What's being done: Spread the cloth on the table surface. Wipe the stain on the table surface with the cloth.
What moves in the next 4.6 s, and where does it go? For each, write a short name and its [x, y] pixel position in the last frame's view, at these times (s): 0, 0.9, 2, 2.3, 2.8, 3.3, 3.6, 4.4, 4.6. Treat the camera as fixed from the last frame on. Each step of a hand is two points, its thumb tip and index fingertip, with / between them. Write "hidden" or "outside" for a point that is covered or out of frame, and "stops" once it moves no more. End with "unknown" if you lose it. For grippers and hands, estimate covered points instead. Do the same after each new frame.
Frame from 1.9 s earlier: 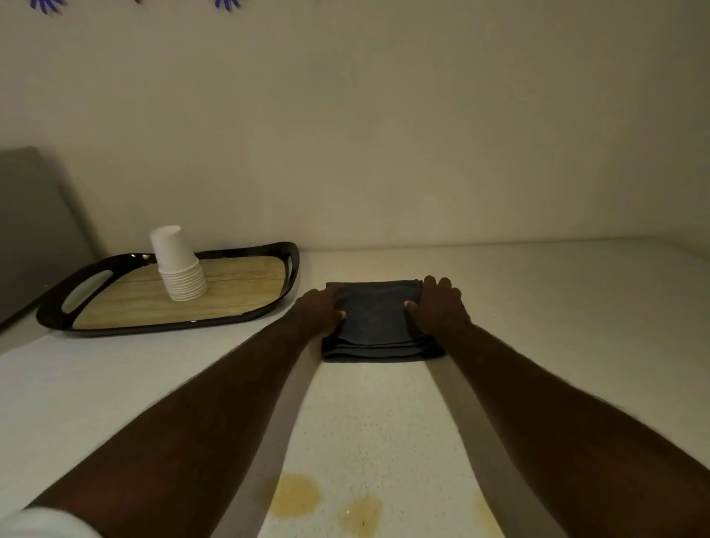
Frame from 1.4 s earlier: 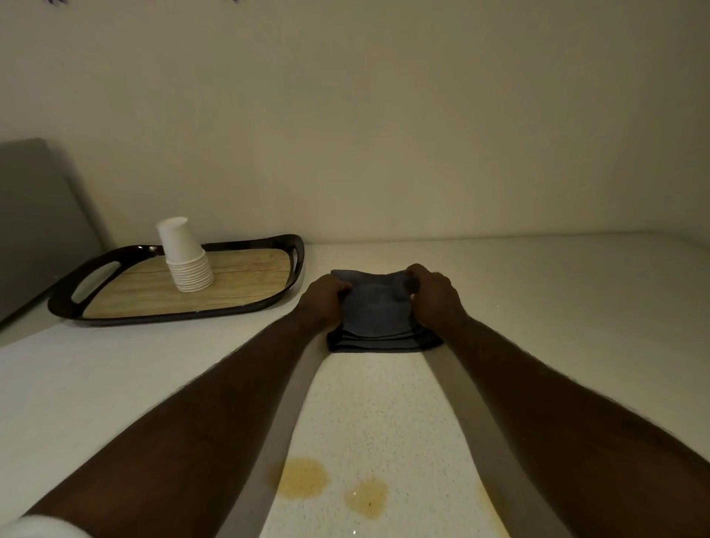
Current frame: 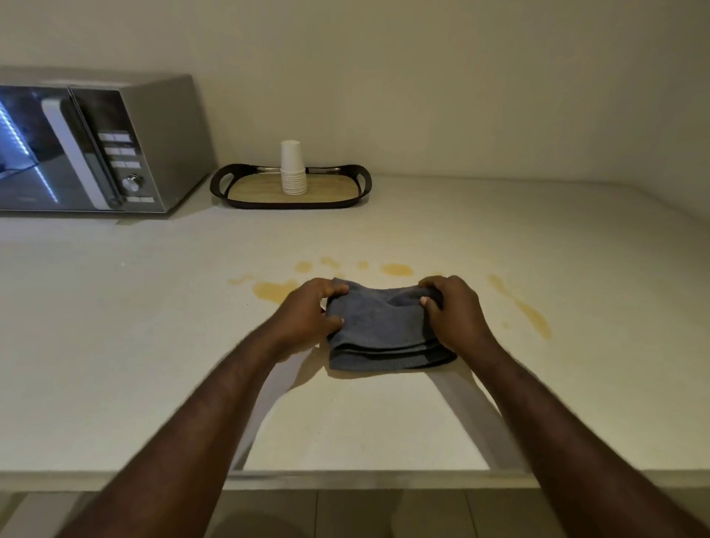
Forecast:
dark gray cloth: [388, 326] [386, 337] [314, 303] [245, 309] [346, 262] [249, 279] [353, 259] [386, 324] [445, 315]
left hand: [343, 316]/[346, 284] [342, 344]/[331, 302] [201, 317]/[192, 287] [199, 311]/[190, 283] [207, 312]/[192, 282] [212, 315]/[194, 285] [212, 316]/[196, 286] [212, 318]/[189, 288] [217, 318]/[193, 288]
right hand: [425, 297]/[421, 287] [355, 343]/[365, 306] [274, 308]/[303, 278] [196, 322]/[218, 282] [313, 262]/[336, 246] [215, 286]/[239, 259] [319, 260]/[340, 243] [356, 336]/[366, 296] [407, 314]/[423, 286]

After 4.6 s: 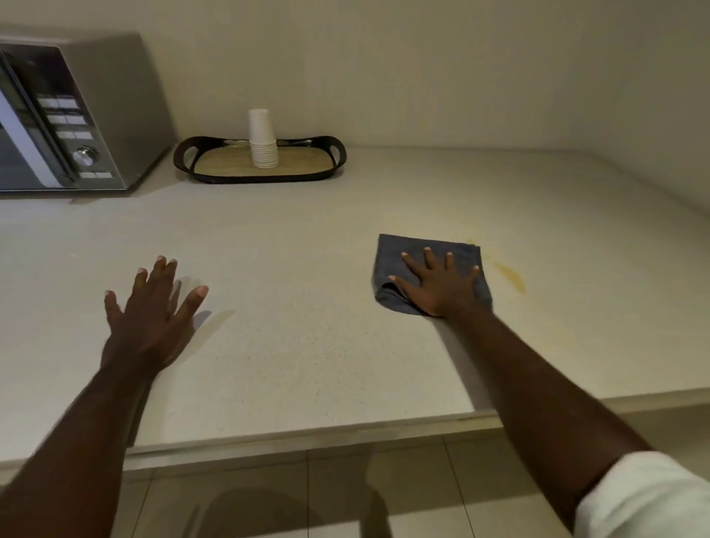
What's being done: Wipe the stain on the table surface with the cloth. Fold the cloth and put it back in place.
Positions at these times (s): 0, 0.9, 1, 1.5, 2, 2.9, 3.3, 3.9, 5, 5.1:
dark gray cloth: [430, 276] [462, 300] [511, 293] [409, 258] [470, 258] [340, 268] [358, 300] [364, 301] [418, 152] [414, 153]
left hand: [202, 293]/[171, 264] [323, 313]/[304, 277] [322, 314]/[302, 278] [326, 309]/[301, 275] [320, 307]/[297, 273] [314, 301]/[294, 266] [309, 271]/[298, 260] [311, 260]/[310, 260] [387, 123]/[382, 120] [383, 125]/[378, 123]
right hand: [393, 279]/[406, 251] [445, 311]/[444, 276] [482, 303]/[481, 271] [378, 270]/[381, 243] [445, 269]/[443, 242] [310, 284]/[312, 251] [357, 275]/[370, 248] [391, 261]/[400, 263] [451, 126]/[455, 128] [444, 130]/[447, 132]

